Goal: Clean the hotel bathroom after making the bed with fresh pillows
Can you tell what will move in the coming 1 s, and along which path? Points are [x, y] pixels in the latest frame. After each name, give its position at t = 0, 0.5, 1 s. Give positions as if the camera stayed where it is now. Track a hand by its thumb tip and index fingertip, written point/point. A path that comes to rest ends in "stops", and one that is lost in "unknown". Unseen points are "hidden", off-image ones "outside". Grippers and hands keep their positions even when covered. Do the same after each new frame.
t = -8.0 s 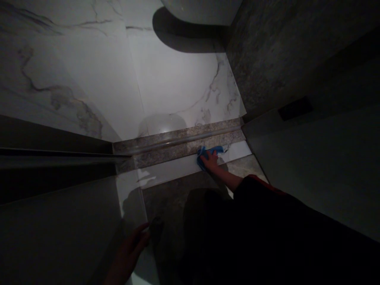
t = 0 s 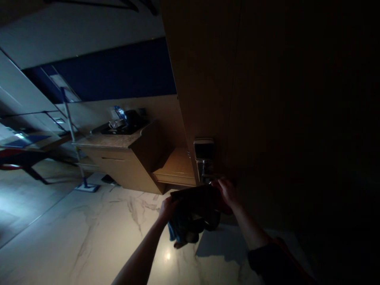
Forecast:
dark rack with hanging cloths: [195, 209] [193, 200] [191, 195]
right hand: [217, 178]/[214, 178] [213, 170]/[211, 169] [211, 179]/[211, 170]

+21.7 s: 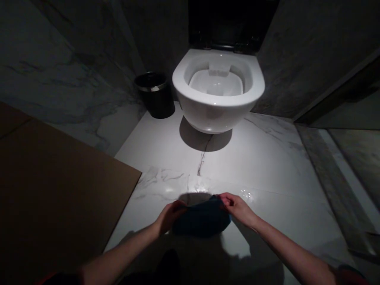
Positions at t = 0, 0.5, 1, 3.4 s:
blue cleaning cloth: [201, 218] [164, 190] [248, 165] [271, 245]
left hand: [190, 209]/[188, 209] [156, 227]/[158, 215] [231, 182]/[235, 178] [244, 265]/[245, 261]
right hand: [215, 205]/[212, 198] [174, 191]/[168, 187] [258, 177]/[257, 169] [304, 266]/[291, 248]

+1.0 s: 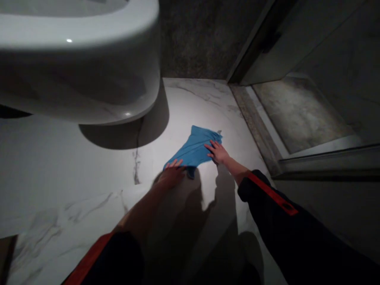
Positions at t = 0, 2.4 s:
blue cleaning cloth: [195, 149] [229, 214]
left hand: [181, 177]/[185, 169] [212, 250]/[213, 241]
right hand: [207, 157]/[205, 148] [252, 214]/[243, 205]

